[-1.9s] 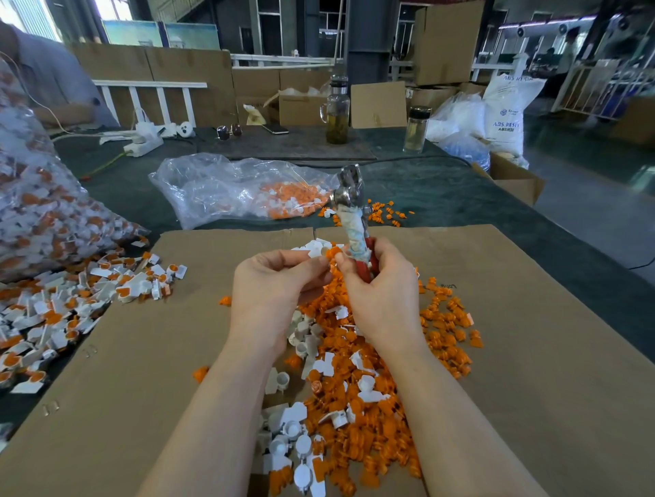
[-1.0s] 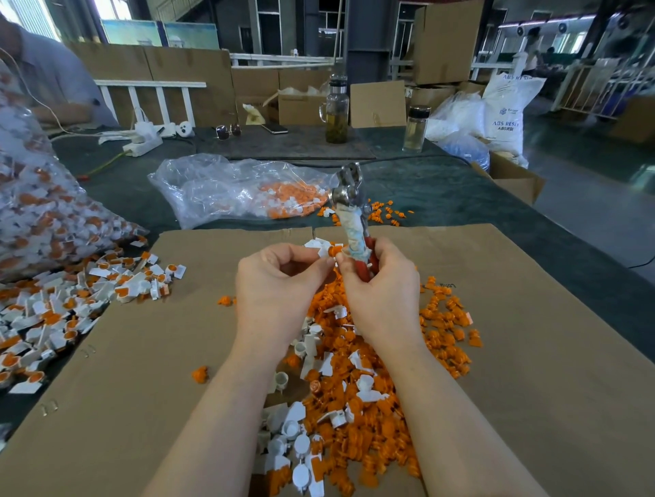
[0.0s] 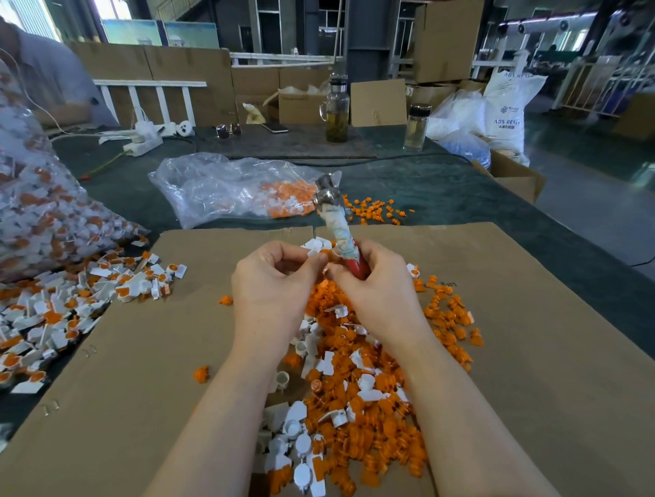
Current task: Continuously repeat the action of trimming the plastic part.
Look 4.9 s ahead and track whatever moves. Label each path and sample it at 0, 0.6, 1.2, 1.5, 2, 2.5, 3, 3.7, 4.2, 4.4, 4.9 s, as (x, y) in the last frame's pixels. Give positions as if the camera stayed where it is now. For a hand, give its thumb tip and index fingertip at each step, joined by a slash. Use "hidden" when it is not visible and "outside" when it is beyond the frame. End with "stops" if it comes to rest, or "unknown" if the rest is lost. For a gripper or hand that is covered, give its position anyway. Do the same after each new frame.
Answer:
red-handled pliers wrapped in tape: (340, 230) (332, 263) (323, 266) (354, 244) (348, 265) (335, 276) (352, 254) (352, 239) (359, 236) (358, 234) (363, 222)
small white and orange plastic part: (321, 254) (289, 239) (283, 243) (212, 254) hidden hidden hidden hidden hidden hidden hidden
small white and orange plastic part: hidden hidden hidden hidden hidden hidden hidden hidden (326, 329) (320, 322) (323, 264)
left hand: (323, 250)/(315, 256) (290, 239)/(290, 240) (286, 246)/(285, 244) (214, 254)/(219, 253) (136, 269)/(140, 264) (337, 289)/(329, 293) (348, 309)/(348, 302) (342, 316)/(341, 312) (339, 336)/(340, 318) (334, 330)/(332, 316) (327, 262)/(320, 260)
right hand: (328, 262)/(328, 254) (334, 310)/(330, 298) (339, 307)/(329, 312) (356, 276)/(358, 287) (353, 288)/(364, 293) (342, 298)/(354, 300) (350, 277)/(358, 275) (351, 266)/(353, 273) (352, 261)/(355, 267) (352, 261)/(354, 266) (342, 252)/(348, 251)

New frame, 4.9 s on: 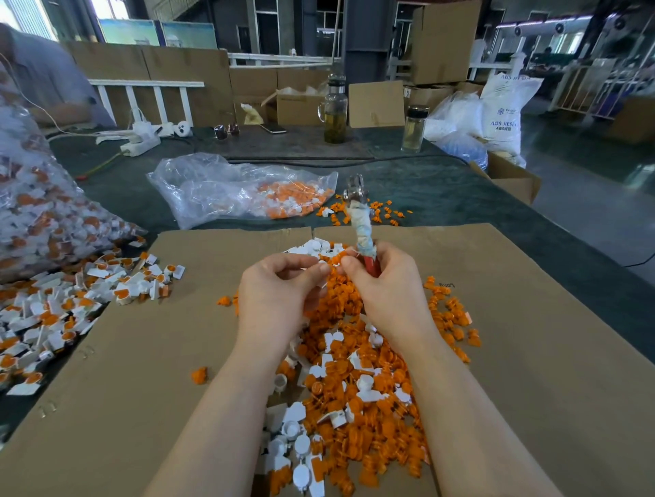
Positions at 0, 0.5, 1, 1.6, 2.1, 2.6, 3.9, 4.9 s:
red-handled pliers wrapped in tape: (361, 223) (353, 225) (345, 228) (338, 233) (337, 256) (330, 265) (342, 247) (319, 266)
small white and orange plastic part: (321, 265) (326, 258) (328, 257) (321, 258) (292, 242) (286, 240) (294, 245) (279, 241)
left hand: (326, 264)/(318, 261) (329, 266)/(321, 263) (333, 264)/(324, 264) (324, 255)/(317, 263) (294, 243)/(294, 244) (290, 242)/(291, 243) (296, 247)/(295, 247) (284, 245)/(285, 244)
right hand: (341, 253)/(346, 253) (335, 255)/(343, 250) (337, 259)/(343, 248) (333, 266)/(331, 255) (336, 303)/(332, 293) (330, 309)/(321, 294) (332, 289)/(332, 283) (329, 302)/(316, 303)

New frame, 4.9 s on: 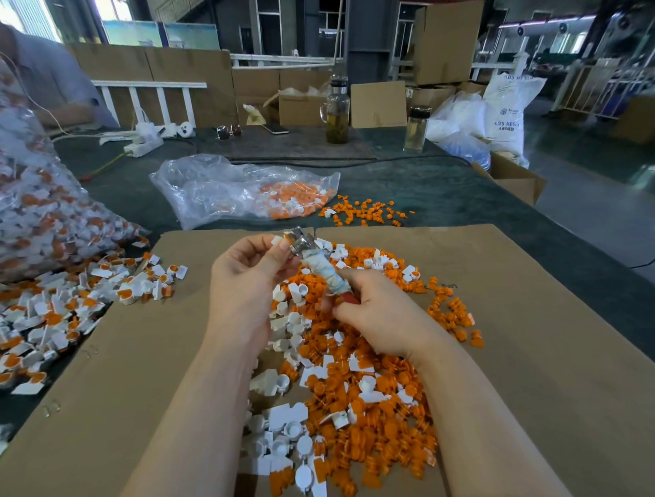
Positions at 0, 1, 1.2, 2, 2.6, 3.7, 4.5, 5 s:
red-handled pliers wrapped in tape: (321, 266) (345, 248) (350, 231) (354, 228) (341, 240) (326, 281) (352, 232) (367, 222)
small white and orange plastic part: (283, 241) (225, 244) (308, 257) (337, 260) (295, 255) (175, 297) stops
small white and orange plastic part: hidden hidden hidden hidden hidden (301, 296) (316, 267) (328, 264)
left hand: (287, 245)/(288, 244) (232, 247)/(220, 242) (310, 256)/(305, 250) (332, 266)/(334, 258) (291, 258)/(293, 256) (304, 293)/(300, 285) (317, 269)/(309, 257) (332, 269)/(326, 264)
right hand: (331, 303)/(319, 303) (344, 277)/(354, 285) (337, 260)/(344, 267) (340, 256)/(348, 275) (339, 266)/(349, 266) (338, 297)/(345, 286) (335, 257)/(341, 264) (346, 244)/(344, 249)

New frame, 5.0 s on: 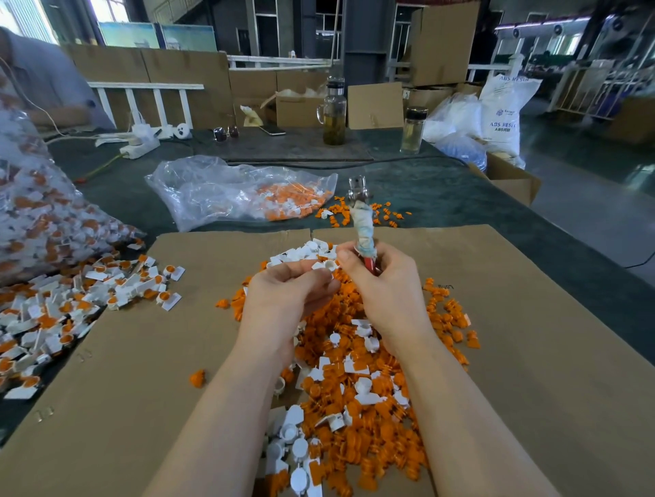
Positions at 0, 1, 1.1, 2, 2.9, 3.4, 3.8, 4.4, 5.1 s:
red-handled pliers wrapped in tape: (362, 223) (352, 228) (352, 227) (334, 236) (340, 253) (339, 238) (336, 243) (335, 268) (329, 270)
small white and orange plastic part: (323, 265) (329, 260) (329, 258) (324, 258) (307, 253) (326, 262) (326, 265) (295, 247) (289, 248)
left hand: (327, 271)/(322, 266) (324, 266)/(321, 265) (325, 265)/(324, 264) (329, 260)/(320, 265) (308, 253)/(306, 256) (324, 265)/(318, 270) (323, 266)/(319, 272) (297, 249)/(297, 251) (291, 250)/(293, 250)
right hand: (341, 245)/(339, 251) (335, 253)/(343, 247) (336, 253)/(344, 248) (336, 267)/(334, 254) (336, 286)/(335, 274) (329, 264)/(333, 253) (328, 267)/(333, 252) (332, 303)/(329, 287) (336, 301)/(325, 300)

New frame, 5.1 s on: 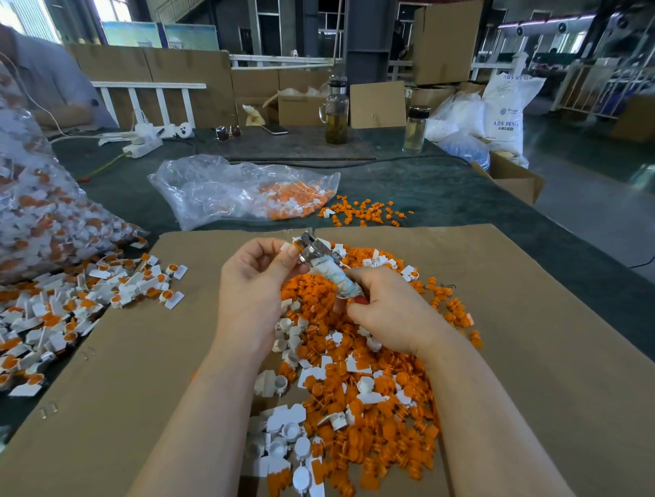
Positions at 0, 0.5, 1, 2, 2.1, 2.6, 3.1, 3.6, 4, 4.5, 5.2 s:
red-handled pliers wrapped in tape: (332, 270) (355, 254) (339, 268) (319, 287) (319, 289) (331, 257) (345, 233) (349, 231) (353, 230) (354, 230) (348, 230)
small white and orange plastic part: (292, 247) (167, 274) hidden hidden hidden hidden hidden hidden hidden hidden hidden
small white and orange plastic part: hidden hidden hidden (297, 304) (293, 300) (292, 275) (308, 265) (325, 262) (328, 256) stops
left hand: (293, 249)/(295, 249) (168, 278)/(172, 272) (169, 255)/(167, 251) (297, 293)/(290, 297) (294, 288)/(288, 295) (289, 279)/(292, 267) (319, 269)/(308, 263) (325, 267)/(321, 266) (329, 264)/(325, 260) stops
right hand: (338, 301)/(328, 299) (351, 275)/(363, 278) (342, 287)/(354, 290) (329, 301)/(335, 284) (330, 303)/(337, 289) (327, 279)/(334, 272) (329, 262)/(335, 254) (334, 257)/(339, 250) stops

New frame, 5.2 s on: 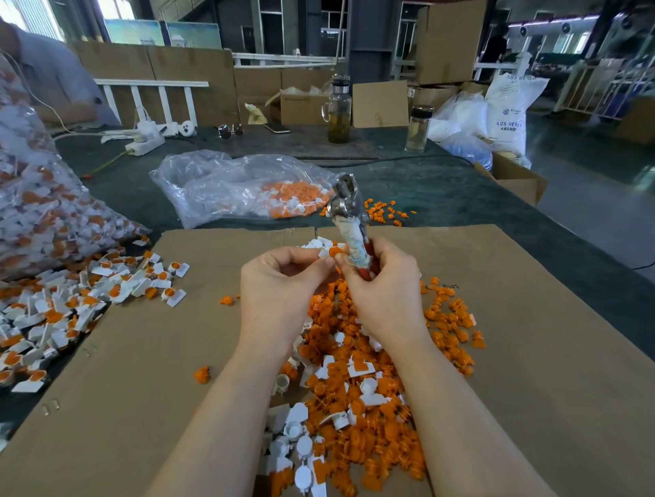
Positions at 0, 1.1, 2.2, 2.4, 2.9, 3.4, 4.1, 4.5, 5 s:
red-handled pliers wrapped in tape: (351, 229) (352, 243) (341, 239) (351, 236) (342, 266) (337, 268) (358, 251) (355, 264) (341, 280)
small white and orange plastic part: (331, 253) (304, 245) (326, 261) (315, 255) (301, 245) (297, 245) (177, 269) hidden hidden
left hand: (332, 261)/(326, 255) (307, 247)/(304, 248) (327, 259)/(322, 262) (317, 255)/(313, 256) (302, 247)/(303, 246) (298, 247)/(301, 245) (180, 269)/(185, 263) unknown
right hand: (335, 257)/(344, 246) (344, 277)/(339, 267) (332, 264)/(336, 253) (339, 266)/(339, 255) (339, 303)/(335, 285) (345, 305)/(333, 301) (355, 276)/(362, 283) (363, 286)/(372, 293) (350, 295)/(355, 281)

